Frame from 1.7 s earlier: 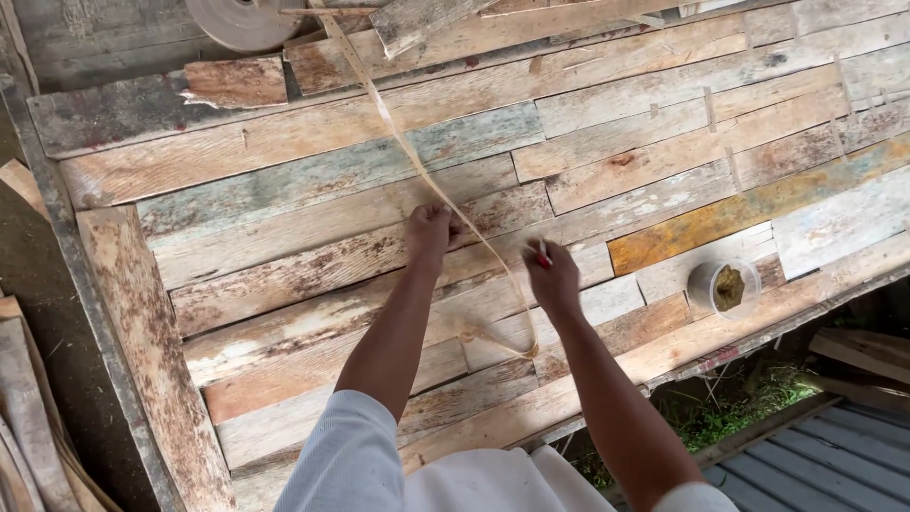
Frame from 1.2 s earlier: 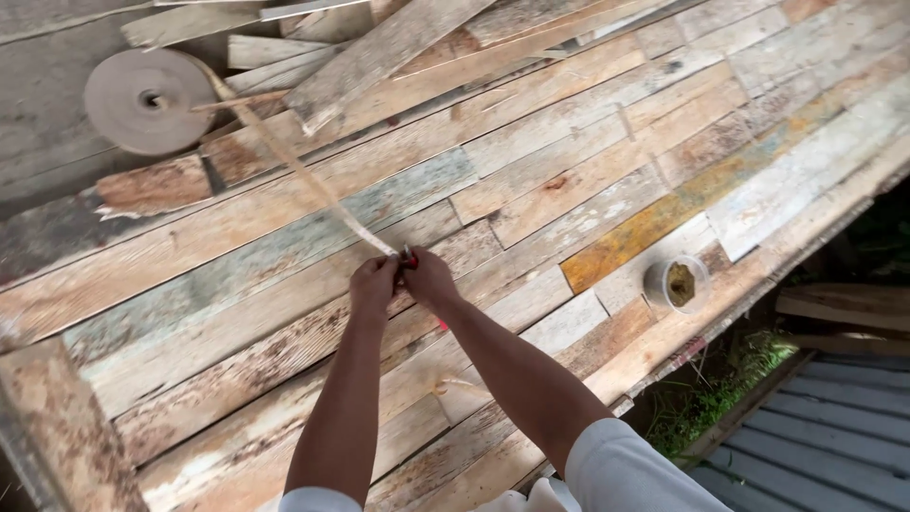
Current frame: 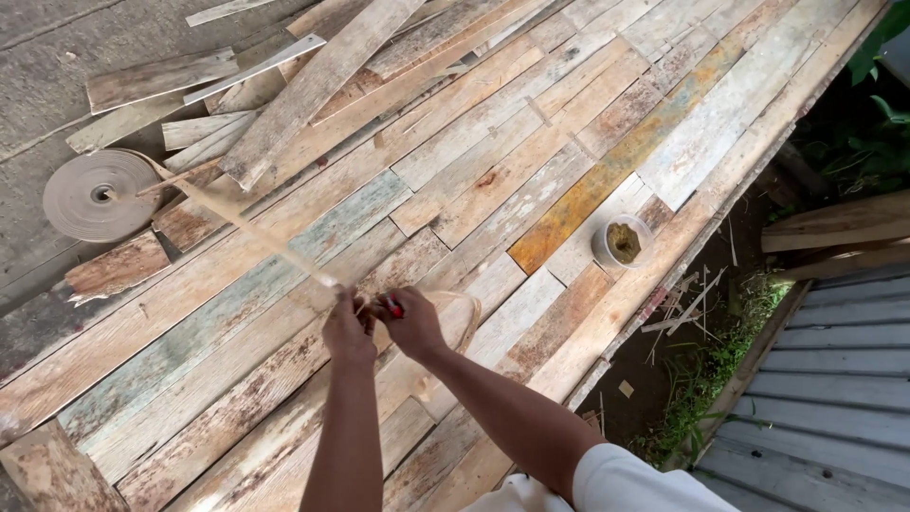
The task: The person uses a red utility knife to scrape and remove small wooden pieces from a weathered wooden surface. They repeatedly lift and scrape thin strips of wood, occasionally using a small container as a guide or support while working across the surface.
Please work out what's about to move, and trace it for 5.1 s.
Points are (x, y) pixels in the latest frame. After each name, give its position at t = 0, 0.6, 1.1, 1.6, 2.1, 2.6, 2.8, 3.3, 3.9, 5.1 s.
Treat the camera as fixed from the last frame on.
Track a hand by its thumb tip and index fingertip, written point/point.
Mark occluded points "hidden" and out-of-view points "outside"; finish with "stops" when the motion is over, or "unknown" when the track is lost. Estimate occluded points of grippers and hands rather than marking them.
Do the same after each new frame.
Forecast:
red utility knife: (394, 309) (511, 357) (622, 345) (656, 331) (651, 316) (624, 314) (637, 309) (676, 268) (681, 231) (669, 263)
strip of brown paper tape: (458, 299) (503, 305) (608, 310) (630, 310) (629, 309) (608, 284) (606, 263) (627, 262) (661, 224) (635, 241)
left hand: (335, 285)/(354, 292) (494, 349)/(482, 359) (596, 337)/(594, 340) (622, 324)/(618, 320) (624, 301)/(627, 290) (605, 254)/(603, 244) (581, 230)/(576, 222) (602, 238)/(596, 230) (643, 208)/(636, 202) (656, 259)/(654, 242)
right hand: (374, 310)/(382, 302) (500, 362)/(511, 358) (607, 353)/(621, 341) (648, 334)/(647, 322) (633, 315)/(630, 312) (611, 321)/(614, 319) (622, 312)/(621, 310) (669, 269)/(663, 254) (670, 238)/(667, 237) (649, 254)/(650, 260)

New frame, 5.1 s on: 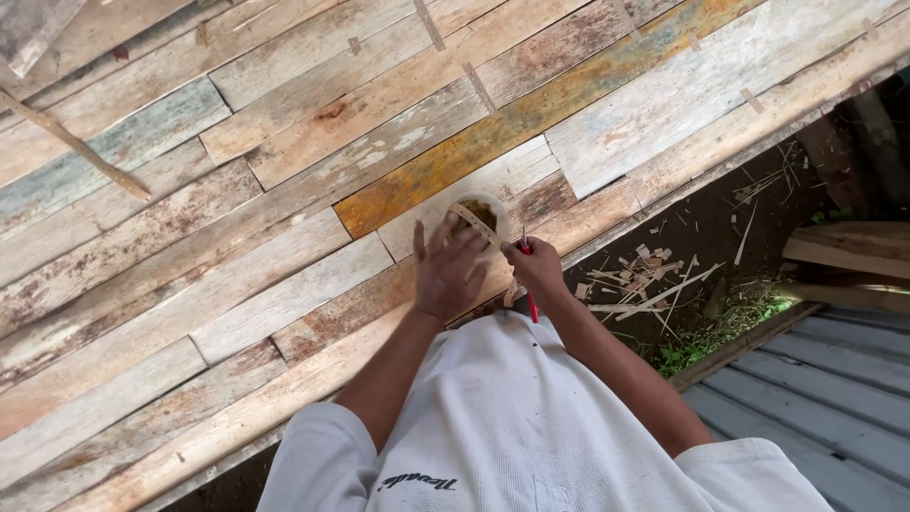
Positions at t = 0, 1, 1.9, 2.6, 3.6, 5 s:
red utility knife: (528, 263) (526, 259) (517, 221) (529, 250) (614, 285) (482, 211)
strip of brown paper tape: (483, 229) (493, 230) (495, 227) (502, 240) (559, 239) (444, 221)
left hand: (488, 259)/(487, 238) (489, 267)/(485, 229) (493, 265)/(492, 218) (487, 261)/(492, 217) (497, 257)/(498, 219) (412, 212)/(410, 213)
right hand: (506, 247)/(509, 254) (502, 244)/(512, 244) (494, 229)/(514, 229) (505, 246)/(521, 247) (579, 268)/(598, 274) (472, 228)/(490, 219)

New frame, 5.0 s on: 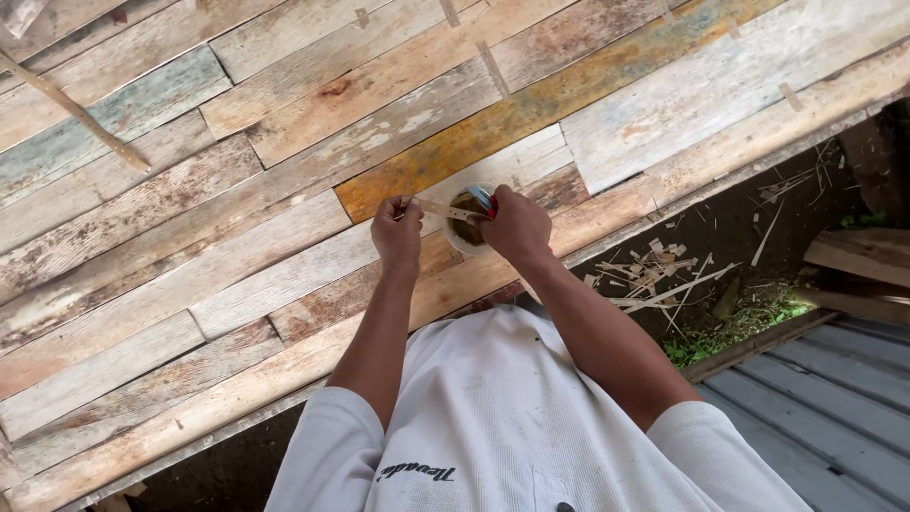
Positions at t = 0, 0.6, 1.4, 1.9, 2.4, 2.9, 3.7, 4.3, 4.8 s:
red utility knife: (488, 205) (484, 188) (482, 188) (533, 216) (516, 201) (503, 186) (611, 245) (629, 222) (619, 215)
strip of brown paper tape: (448, 212) (436, 209) (423, 211) (465, 202) (466, 210) (442, 209) (561, 191) (582, 173) (576, 171)
left hand: (416, 201)/(414, 201) (400, 209)/(400, 209) (369, 214)/(366, 214) (397, 184)/(394, 184) (412, 201)/(408, 201) (384, 203)/(382, 204) (536, 138)/(527, 138) (554, 122)/(549, 120) (550, 122)/(544, 120)
right hand: (477, 222)/(496, 214) (469, 208)/(495, 202) (471, 206)/(492, 198) (510, 219)/(518, 223) (509, 216)/(518, 217) (479, 208)/(509, 195) (587, 233)/(589, 231) (607, 218)/(608, 219) (605, 214)/(606, 218)

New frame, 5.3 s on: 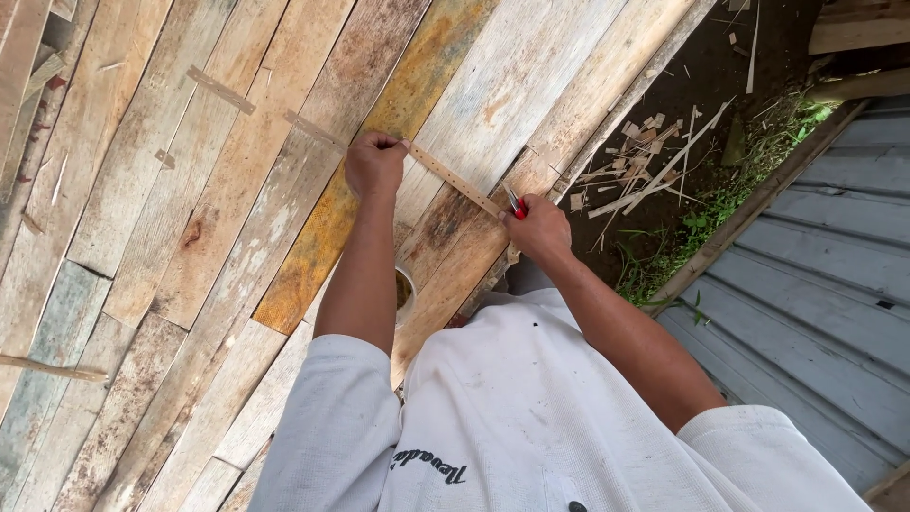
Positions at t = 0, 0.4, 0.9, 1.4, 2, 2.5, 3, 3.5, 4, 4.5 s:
strip of brown paper tape: (458, 183) (458, 181) (455, 182) (453, 182) (475, 197) (481, 200) (491, 208) (500, 216) (500, 215) (488, 205)
left hand: (410, 145)/(402, 146) (411, 145)/(401, 146) (408, 145)/(396, 147) (379, 135)/(373, 130) (465, 112)/(423, 72) (473, 117)/(431, 75) (490, 133)/(456, 91) (494, 149)/(464, 114) (496, 200)/(443, 147) (479, 191)/(416, 145)
right hand: (502, 218)/(508, 217) (503, 217)/(513, 216) (498, 219)/(518, 210) stops

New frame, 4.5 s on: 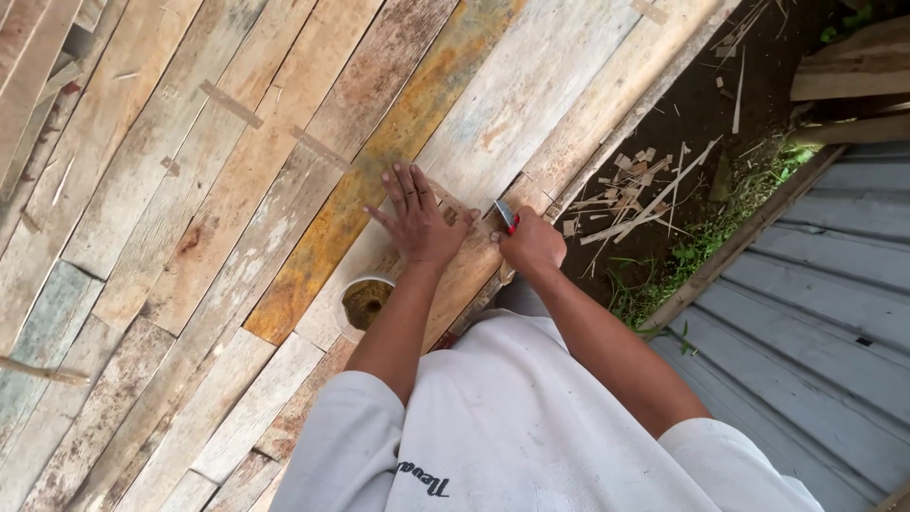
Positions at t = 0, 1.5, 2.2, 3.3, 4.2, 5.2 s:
red utility knife: (509, 220) (509, 219) (512, 220) (583, 221) (535, 239) (544, 286)
strip of brown paper tape: (481, 225) (476, 222) (487, 232) (509, 254) (512, 267) (513, 267)
left hand: (472, 211)/(413, 164) (472, 234)/(437, 184) (496, 272)/(474, 217) (509, 290)/(505, 240) (498, 272)/(489, 222) (488, 278)/(481, 223)
right hand: (495, 237)/(515, 228) (493, 239)/(512, 231) (495, 237)/(514, 230) (529, 231)/(522, 233) (509, 255)/(529, 249) (516, 277)/(518, 277)

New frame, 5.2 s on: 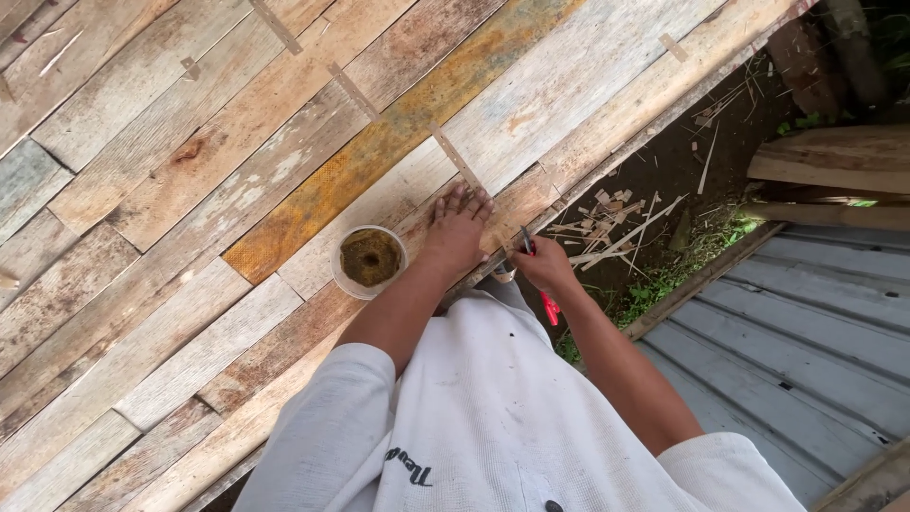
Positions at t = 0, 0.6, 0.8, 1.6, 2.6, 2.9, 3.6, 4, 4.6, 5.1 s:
red utility knife: (537, 273) (530, 203) (526, 198) (531, 208) (460, 293) (452, 290) (433, 269) (423, 270) (522, 318) (575, 264)
strip of brown paper tape: (512, 250) (509, 257) (512, 260) (509, 253) (409, 259) (389, 261) (384, 262) (382, 262) (470, 267) (556, 207)
left hand: (485, 256)/(489, 203) (492, 257)/(493, 206) (490, 255)/(490, 208) (491, 259)/(495, 210) (382, 244)/(383, 242) (345, 246)/(341, 242) (390, 260)/(300, 238) (389, 253)/(298, 233) (386, 248)/(302, 225) (406, 210)/(385, 178)
right hand: (514, 260)/(514, 261) (497, 210)/(529, 189) (500, 211)/(531, 184) (509, 203)/(530, 194) (427, 275)/(433, 269) (424, 275)/(430, 277) (411, 271)/(425, 272) (402, 272)/(420, 273) (495, 288)/(502, 289) (567, 223)/(569, 231)

